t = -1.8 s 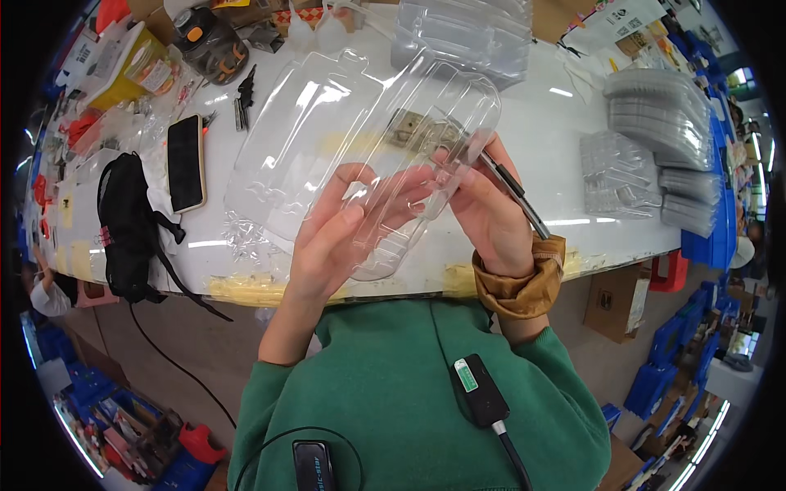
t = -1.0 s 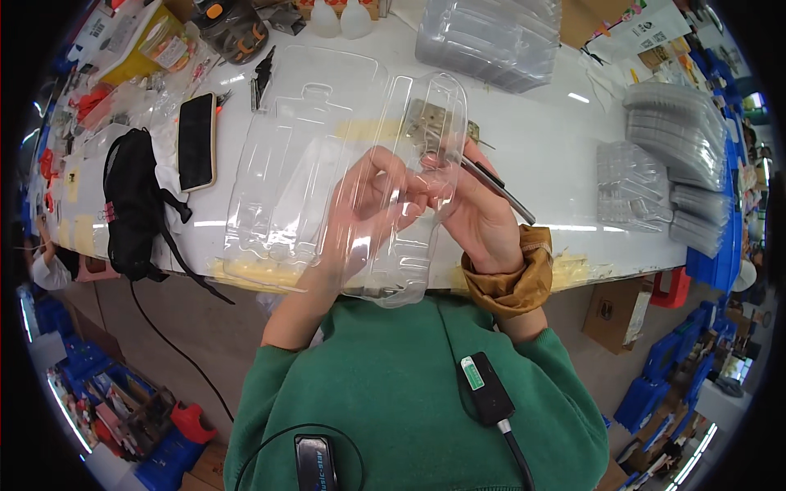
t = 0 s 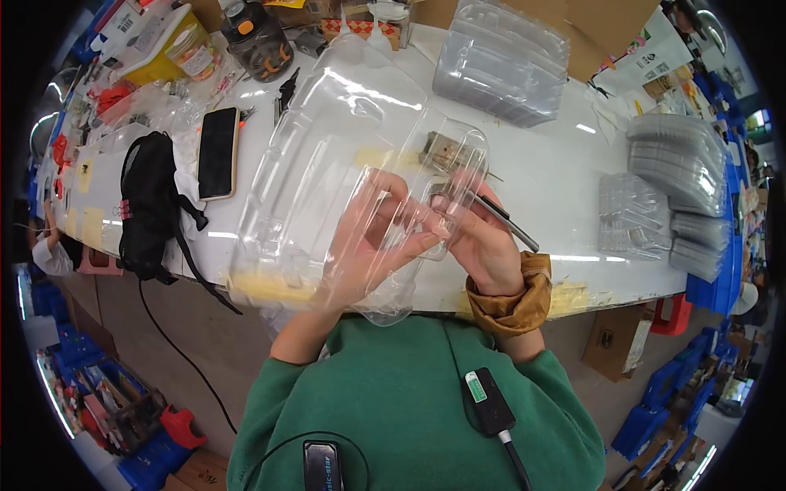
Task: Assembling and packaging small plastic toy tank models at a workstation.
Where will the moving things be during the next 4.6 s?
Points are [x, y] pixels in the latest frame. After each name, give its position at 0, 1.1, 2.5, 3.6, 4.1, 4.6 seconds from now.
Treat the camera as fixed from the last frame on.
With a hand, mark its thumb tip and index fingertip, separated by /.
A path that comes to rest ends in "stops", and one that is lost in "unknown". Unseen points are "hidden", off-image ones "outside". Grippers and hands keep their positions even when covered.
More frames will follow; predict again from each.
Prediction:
clear plastic blister tray: [356, 190] [365, 212] [376, 203] [416, 249] [411, 262] [404, 259]
utility knife: [497, 214] [513, 176] [535, 186] [524, 213] [460, 218] [442, 211]
left hand: [437, 244]/[407, 205] [424, 286]/[427, 233] [426, 288]/[423, 278] [371, 229]/[368, 229] [367, 245]/[364, 244] [365, 235]/[361, 234]
right hand: [450, 215]/[450, 175] [464, 175]/[453, 142] [490, 173]/[497, 137] [516, 196]/[489, 168] [424, 244]/[418, 237] [414, 240]/[409, 231]

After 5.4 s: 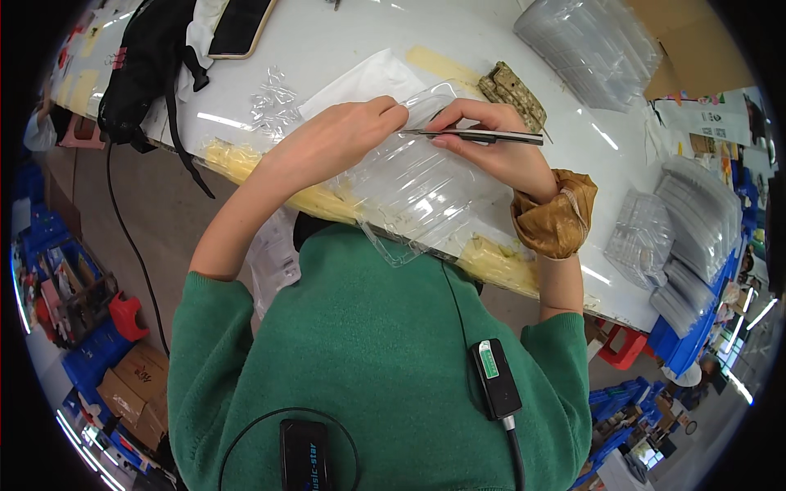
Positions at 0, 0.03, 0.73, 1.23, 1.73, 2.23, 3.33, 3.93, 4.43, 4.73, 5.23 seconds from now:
clear plastic blister tray: [418, 176] [417, 175] [417, 175] [418, 175] [415, 174] [450, 111] [350, 120] [464, 157] [475, 132] [482, 122] [453, 62]
utility knife: [476, 135] [476, 135] [466, 136] [465, 132] [473, 137] [619, 171] [621, 221] [568, 217] [542, 196] [551, 197] [576, 214]
left hand: [374, 136]/[381, 126] [374, 136]/[380, 125] [374, 136]/[379, 127] [372, 136]/[378, 125] [374, 137]/[379, 127] [383, 109]/[383, 107] [463, 162]/[459, 165] [430, 201]/[438, 202] [410, 219]/[434, 179] [414, 138]/[407, 132] [410, 122]/[411, 116]
right hand: [439, 143]/[434, 137] [439, 143]/[433, 137] [433, 143]/[425, 138] [430, 143]/[424, 136] [438, 143]/[429, 138] [598, 136]/[596, 106] [610, 240]/[597, 185] [525, 214]/[520, 211] [505, 174]/[485, 170] [497, 159]/[482, 158] [530, 178]/[522, 179]

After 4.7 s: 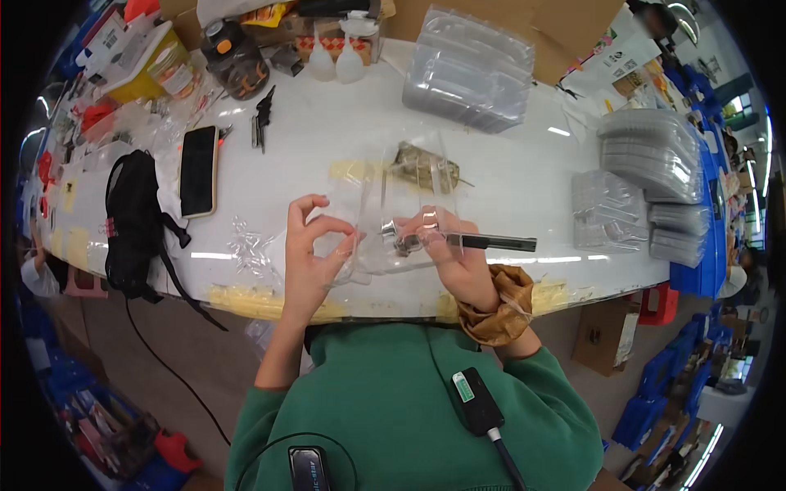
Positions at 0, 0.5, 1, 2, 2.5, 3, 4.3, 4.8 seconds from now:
clear plastic blister tray: [399, 209] [353, 179] [424, 247] [440, 234] [432, 225] [363, 182] [464, 205] [441, 190]
utility knife: [473, 242] [472, 256] [487, 289] [489, 303] [498, 252] [552, 229] [578, 262] [526, 280]
left hand: [357, 241]/[351, 240] [336, 242]/[337, 236] [352, 268]/[340, 262] [366, 276]/[353, 250] [368, 271]/[358, 252] [312, 242]/[319, 225] [428, 279]/[446, 251] [438, 266]/[449, 226]
right hand: [417, 235]/[405, 240] [427, 248]/[420, 252] [403, 281]/[410, 272] [393, 291]/[396, 280] [406, 260]/[406, 253] [544, 190]/[533, 168] [538, 238]/[564, 218] [487, 252]/[526, 234]

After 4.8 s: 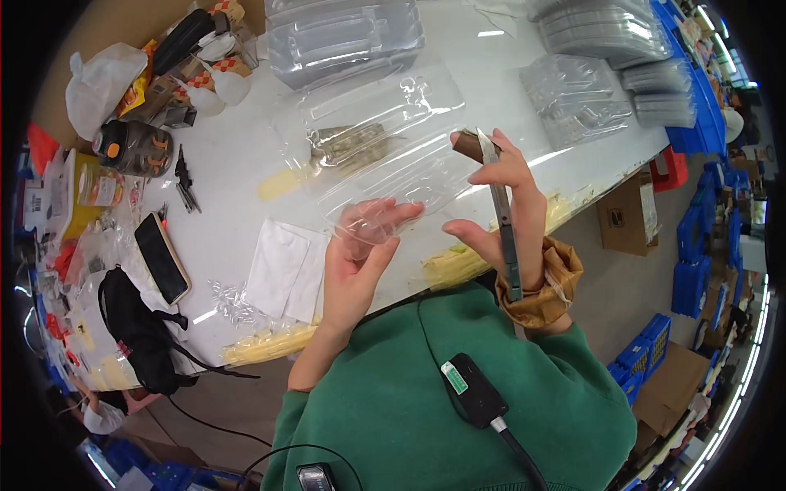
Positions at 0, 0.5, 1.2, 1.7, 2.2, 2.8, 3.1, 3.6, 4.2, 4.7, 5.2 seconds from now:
clear plastic blister tray: [375, 153] [398, 154] [595, 99] [577, 94] stops
utility knife: [502, 221] [546, 178] [670, 142] [653, 118] [640, 13] outside [632, 49] [457, 140] [398, 165] [433, 123] [393, 74]
camouflage toy tank: [348, 147] [348, 147] [348, 147] [348, 147] [348, 147] [348, 147] [348, 147] [348, 147] [341, 172] [238, 184] [207, 200]
left hand: [397, 244]/[391, 195] [441, 276]/[440, 217] [381, 279]/[378, 230] [375, 275]/[375, 234] [373, 272]/[374, 234] [380, 272]/[381, 238] [338, 267]/[332, 238] [275, 271]/[251, 249] [328, 252]/[291, 210] [255, 206]/[229, 178] [256, 196]/[231, 163]
right hand: [445, 204]/[477, 168] [500, 166]/[523, 128] [639, 100]/[640, 101] [633, 93]/[630, 95] outside/[636, 1] outside [616, 19]/[623, 15] [419, 140]/[434, 124] [380, 184]/[388, 157] [367, 102]/[377, 95] [375, 52]/[373, 54]

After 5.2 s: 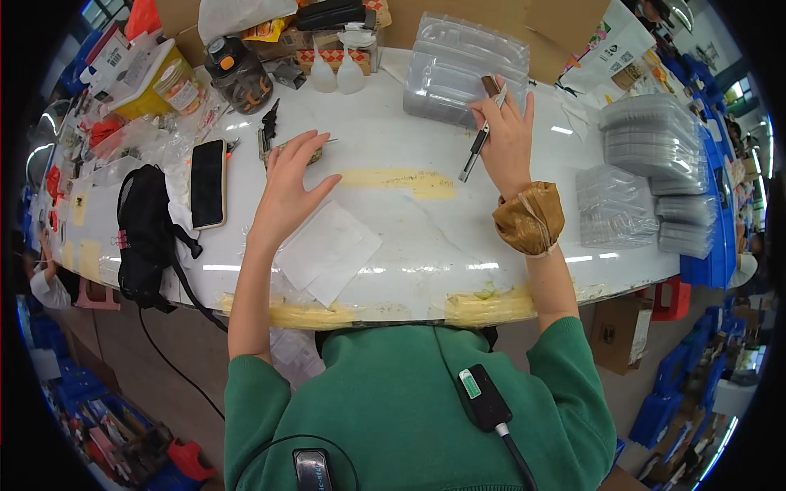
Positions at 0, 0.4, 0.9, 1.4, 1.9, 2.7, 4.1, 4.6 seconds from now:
utility knife: [483, 135] [493, 133] [538, 165] [521, 254] [486, 209] [469, 224] [453, 237] [446, 240]
clear plastic blister tray: [468, 68] [468, 69] [498, 70] [434, 208] [419, 238] stops
left hand: [328, 179]/[323, 140] [410, 167]/[432, 123] [421, 134]/[424, 86] [385, 207]/[398, 173] [390, 231]/[401, 200] [393, 240]/[405, 206] [393, 229]/[405, 206] [395, 228]/[403, 210]
right hand: [476, 111]/[475, 113] [475, 104]/[484, 104] [504, 130]/[517, 130] [469, 254]/[475, 236] [459, 206]/[449, 208] [434, 213]/[430, 214] [421, 223]/[421, 221] [418, 224]/[417, 223]

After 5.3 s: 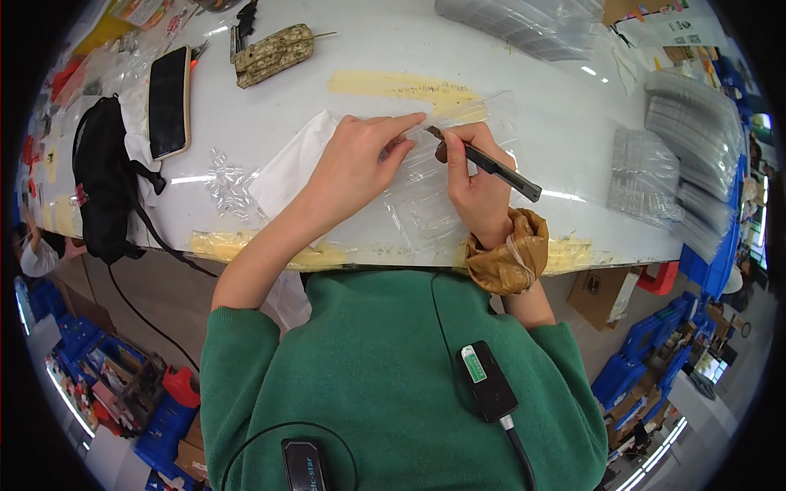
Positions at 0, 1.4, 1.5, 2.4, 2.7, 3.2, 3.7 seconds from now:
utility knife: [486, 163] [490, 163] [490, 163] [505, 146] [501, 147] [488, 152] hidden
right hand: [442, 140]/[444, 144] [446, 141]/[446, 145] [445, 141]/[446, 145] [464, 127]/[460, 134] [456, 129]/[456, 136] [449, 134]/[450, 140] unknown

